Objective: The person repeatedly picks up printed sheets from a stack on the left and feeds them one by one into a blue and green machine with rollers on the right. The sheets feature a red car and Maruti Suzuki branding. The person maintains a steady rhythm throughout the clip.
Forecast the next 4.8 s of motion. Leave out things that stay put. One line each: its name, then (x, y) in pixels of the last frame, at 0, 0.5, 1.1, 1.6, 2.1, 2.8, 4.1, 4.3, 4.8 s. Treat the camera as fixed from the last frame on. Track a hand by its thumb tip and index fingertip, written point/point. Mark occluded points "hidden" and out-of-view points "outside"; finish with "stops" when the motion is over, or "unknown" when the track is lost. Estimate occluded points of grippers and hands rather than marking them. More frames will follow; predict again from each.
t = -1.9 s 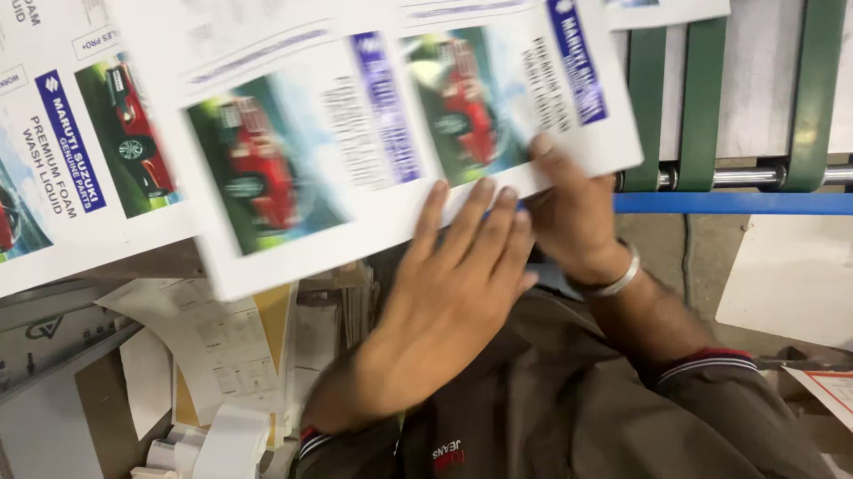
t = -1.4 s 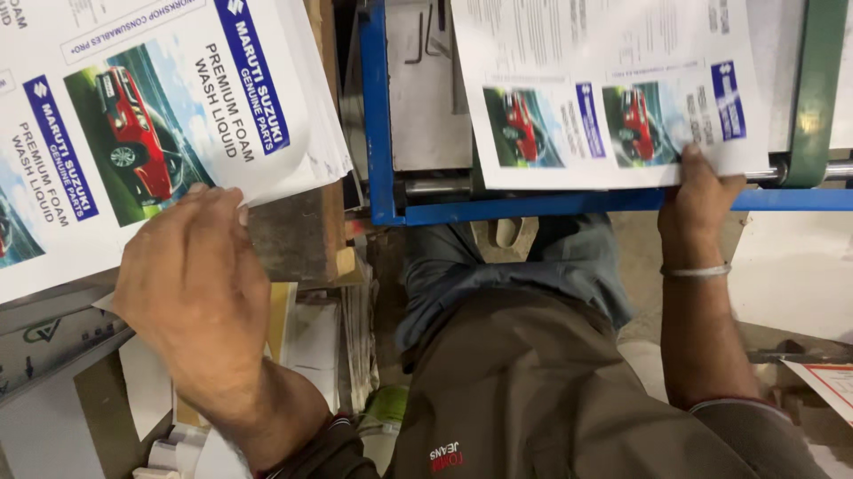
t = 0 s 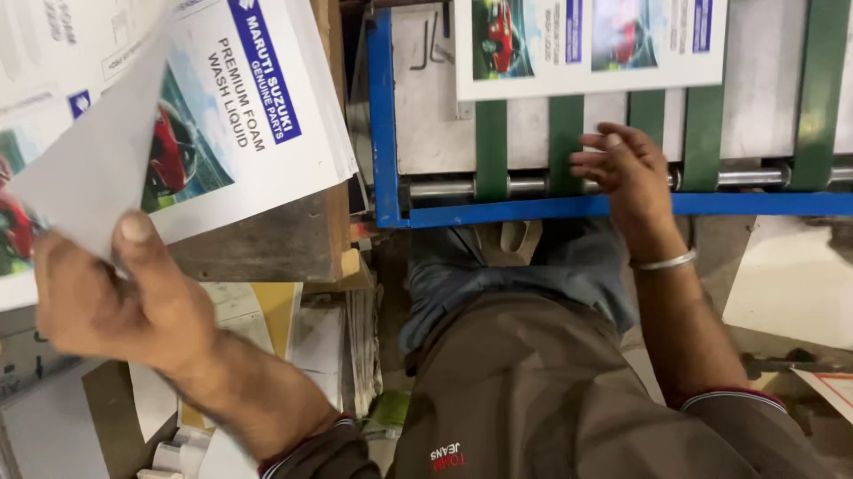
printed car label sheet: (73, 100) (472, 98) (621, 93) (597, 71) (595, 39) hidden hidden hidden hidden
printed car label sheet: (233, 113) (233, 113) (138, 108) (135, 101) (19, 126) (565, 78) (588, 57) (588, 33) hidden
printed car label sheet: hidden hidden hidden hidden (158, 112) (158, 112) (135, 121) (134, 112) (342, 106)
left hand: (197, 199)/(172, 175) (486, 288)/(466, 230) (234, 222)/(225, 225) (231, 220)/(217, 205) (41, 250)/(34, 241) (319, 256)/(290, 227) (230, 214)/(220, 156) (200, 206)/(191, 170) (497, 254)/(484, 188)
right hand: (613, 132)/(599, 121) (591, 131)/(580, 111) (672, 200)/(681, 179) (657, 156)/(656, 141) (676, 99)/(688, 90) (669, 113)/(689, 95) (672, 93)/(679, 85) (664, 92)/(645, 95) (530, 134)/(521, 99)

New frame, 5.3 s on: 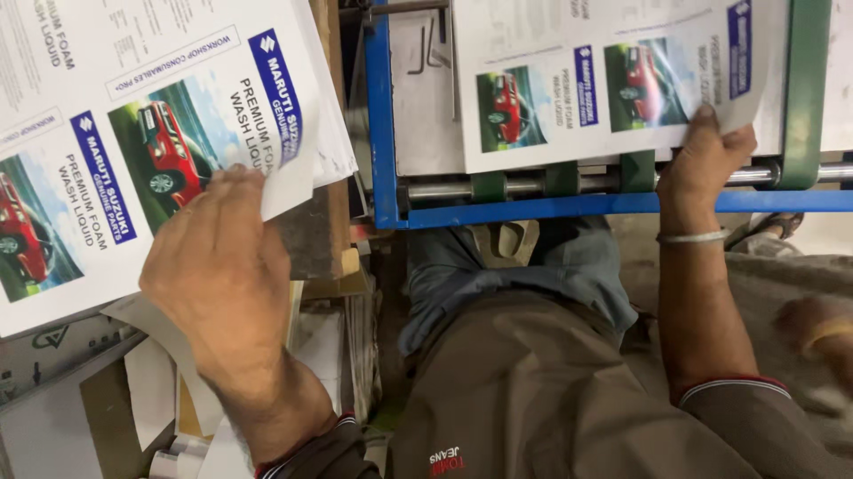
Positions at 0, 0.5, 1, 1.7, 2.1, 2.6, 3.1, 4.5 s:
printed car label sheet: (602, 60) (579, 87) (592, 45) hidden hidden hidden hidden hidden
printed car label sheet: (133, 113) (139, 110) (140, 116) (177, 133) (101, 145) (109, 158) (124, 146) (526, 68)
printed car label sheet: hidden hidden hidden (419, 109) (415, 97) (601, 83) (576, 59) hidden
left hand: (247, 211)/(248, 178) (243, 214)/(230, 205) (255, 224)/(222, 231) (312, 179)/(342, 159) (107, 171)/(120, 176) (238, 197)/(234, 195) (276, 218)/(265, 201) (176, 193)/(136, 192)
right hand: (700, 111)/(715, 95) (661, 196)/(669, 175) (591, 140)/(582, 126) (376, 189)/(364, 140) (555, 80)/(557, 49) (669, 152)/(683, 132) (644, 94)/(656, 79) (654, 108)/(657, 89)

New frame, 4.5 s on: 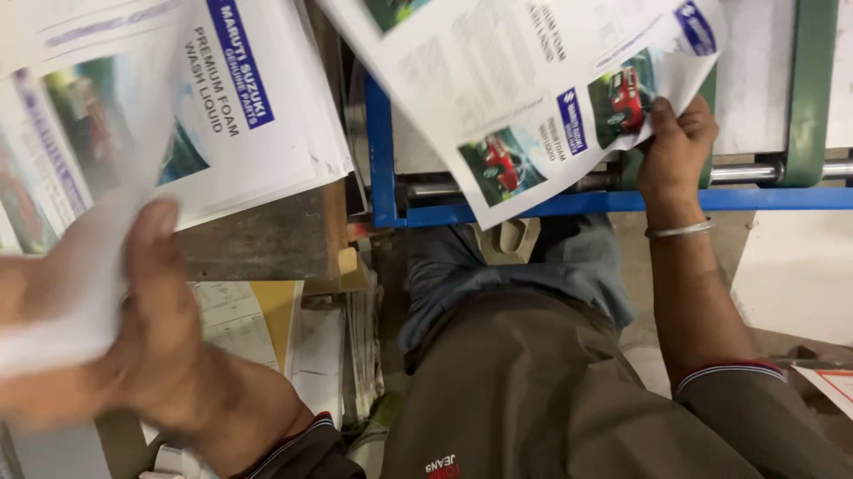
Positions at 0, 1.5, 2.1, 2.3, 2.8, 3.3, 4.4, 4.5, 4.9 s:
printed car label sheet: (80, 146) (275, 114) (594, 75) (600, 80) (588, 58) (586, 23) hidden hidden hidden
printed car label sheet: (233, 106) (233, 106) (129, 80) (139, 71) (106, 87) (41, 144) (608, 102) (596, 108) (597, 60)
printed car label sheet: hidden hidden hidden hidden hidden hidden (106, 119) (112, 106) (112, 79)
left hand: (172, 202)/(132, 201) (465, 216)/(458, 169) (256, 196)/(229, 168) (250, 205)/(237, 179) (265, 208)/(251, 201) (219, 219)/(208, 197) (277, 201)/(264, 188) (280, 200)/(264, 189) (272, 218)/(274, 205)
right hand: (657, 106)/(659, 86) (515, 188)/(502, 126) (706, 128)/(711, 115) (700, 170)/(707, 152) (683, 130)/(694, 117) (678, 63)/(678, 56) (690, 194)/(699, 174) (674, 213)/(682, 192) (659, 142)/(684, 133)

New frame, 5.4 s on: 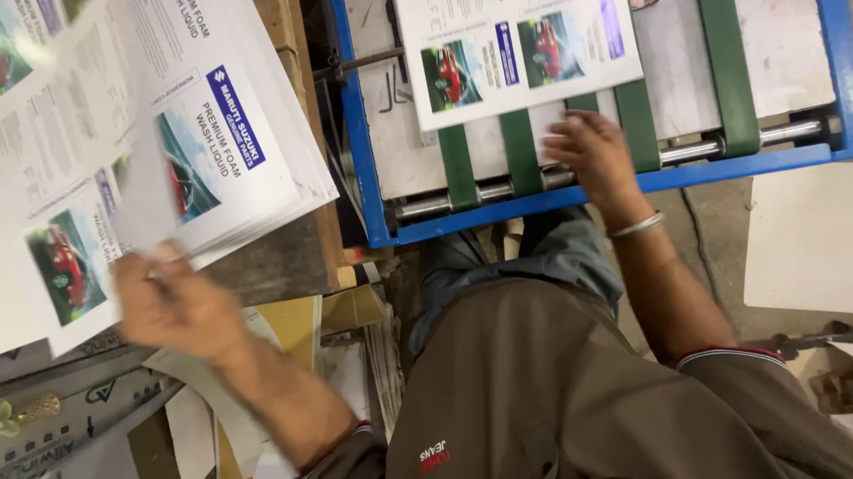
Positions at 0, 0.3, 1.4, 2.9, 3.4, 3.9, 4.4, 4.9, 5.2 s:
printed car label sheet: (80, 146) (297, 87) (517, 96) hidden hidden hidden hidden hidden hidden
printed car label sheet: (220, 120) (220, 120) (96, 164) (545, 64) (528, 101) (514, 74) (490, 75) hidden hidden
printed car label sheet: hidden hidden hidden hidden (83, 184) (86, 198) (222, 190) (492, 101) (545, 85)
printed car label sheet: hidden hidden hidden hidden hidden hidden (2, 275) (2, 275) (92, 194)
left hand: (194, 228)/(201, 237) (471, 244)/(457, 203) (240, 223)/(233, 220) unknown
right hand: (569, 116)/(558, 111) (477, 167)/(464, 143) (611, 176)/(611, 164) (652, 110)/(667, 96) (635, 191)/(639, 174) (603, 110)/(612, 100) (481, 181)/(456, 153) (596, 112)/(597, 93) (637, 130)/(645, 106)

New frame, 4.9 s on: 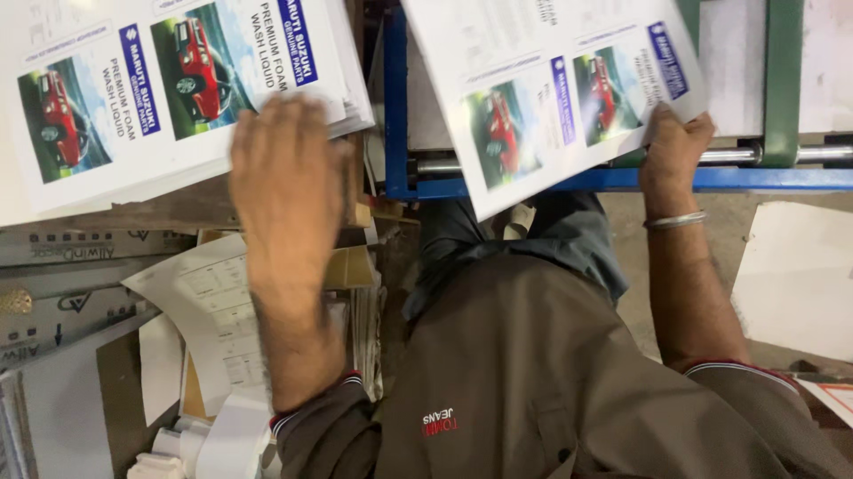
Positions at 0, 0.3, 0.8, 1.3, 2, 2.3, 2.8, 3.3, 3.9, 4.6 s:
printed car label sheet: (553, 73) (608, 68) (569, 80) (575, 46) hidden hidden hidden hidden hidden hidden
printed car label sheet: (160, 67) (155, 63) (147, 61) (113, 69) (530, 72) (597, 63) (579, 92) (573, 58) (623, 17) hidden
printed car label sheet: hidden hidden hidden (266, 62) (266, 62) (149, 70) (144, 53) (150, 59) (372, 69) (602, 68)
printed car label sheet: hidden hidden hidden hidden hidden hidden hidden hidden (99, 85) (156, 67)
left hand: (351, 145)/(327, 105) (284, 112)/(272, 120) (279, 113)/(259, 113) (208, 91)/(205, 84) (402, 168)/(369, 117) (277, 111)/(267, 112) (249, 95)/(230, 103) (279, 93)/(255, 89) (488, 161)/(490, 105) (271, 115)/(252, 122)
right hand: (660, 103)/(665, 84) (692, 131)/(706, 108) (657, 182)/(660, 170) (640, 112)/(627, 110) (626, 94)/(637, 71) (686, 113)/(696, 95) (668, 200)/(674, 184) (645, 109)/(652, 101) (525, 122)/(512, 88) (680, 130)/(699, 107)

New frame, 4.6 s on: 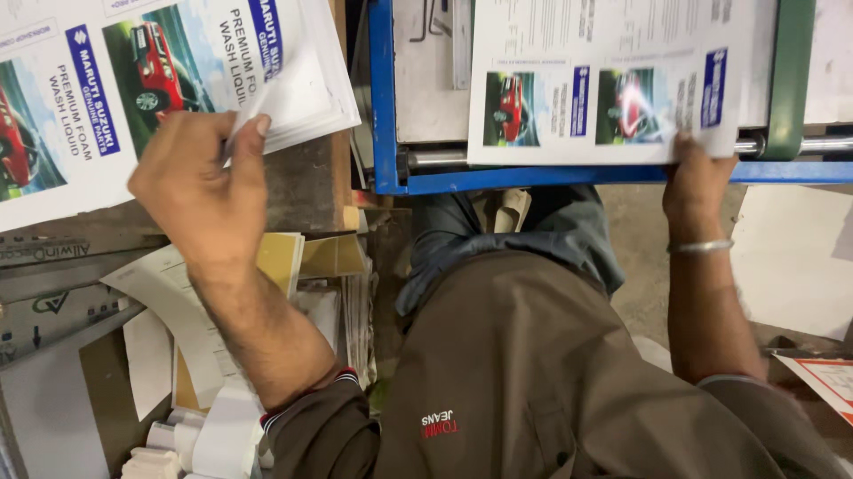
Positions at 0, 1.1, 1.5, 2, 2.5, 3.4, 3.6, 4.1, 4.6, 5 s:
printed car label sheet: (606, 67) (584, 41) (619, 14) hidden hidden hidden hidden hidden hidden hidden
printed car label sheet: (127, 80) (128, 69) (326, 84) (586, 68) (609, 80) (580, 30) (580, 30) hidden hidden hidden
printed car label sheet: hidden hidden (55, 100) (55, 100) (145, 66) (120, 76) (85, 75) (367, 78) (607, 59) (583, 75)
printed car label sheet: hidden hidden hidden hidden hidden hidden (237, 75) (237, 75) (136, 70) (141, 79)
left hand: (257, 127)/(236, 135) (235, 123)/(205, 96) (432, 156)/(429, 100) (296, 136)/(274, 107) (278, 150)/(264, 143) (225, 142)/(197, 152) (103, 132)/(88, 130) (520, 183)/(518, 140) (257, 155)/(251, 129) (263, 159)/(239, 129)
right hand: (683, 135)/(704, 111) (652, 97)/(638, 97) (520, 149)/(502, 103) (679, 89)/(700, 80) (675, 182)/(688, 165) (618, 122)/(604, 114) (593, 130)/(579, 122) (550, 92)/(538, 62) (713, 120)/(723, 96) (691, 177)/(696, 158)

